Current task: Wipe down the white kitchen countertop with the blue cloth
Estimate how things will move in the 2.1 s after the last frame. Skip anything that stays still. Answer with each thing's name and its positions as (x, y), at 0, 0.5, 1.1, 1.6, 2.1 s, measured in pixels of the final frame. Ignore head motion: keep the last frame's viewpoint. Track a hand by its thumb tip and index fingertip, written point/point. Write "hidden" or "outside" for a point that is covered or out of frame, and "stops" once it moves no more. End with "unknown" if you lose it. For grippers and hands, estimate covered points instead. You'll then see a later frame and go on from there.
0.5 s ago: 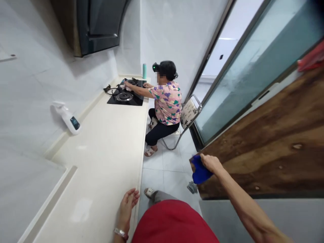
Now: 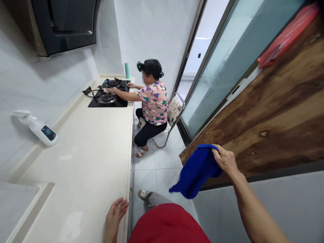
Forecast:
blue cloth: (197, 171) (192, 170) (134, 176) outside outside
left hand: (122, 201)/(122, 200) (121, 203)/(121, 202) (139, 192)/(117, 169) outside outside/(78, 221)
right hand: (215, 149)/(211, 146) (195, 149)/(193, 148) (152, 157)/(139, 141) (33, 219)/(17, 220) (65, 196)/(63, 196)

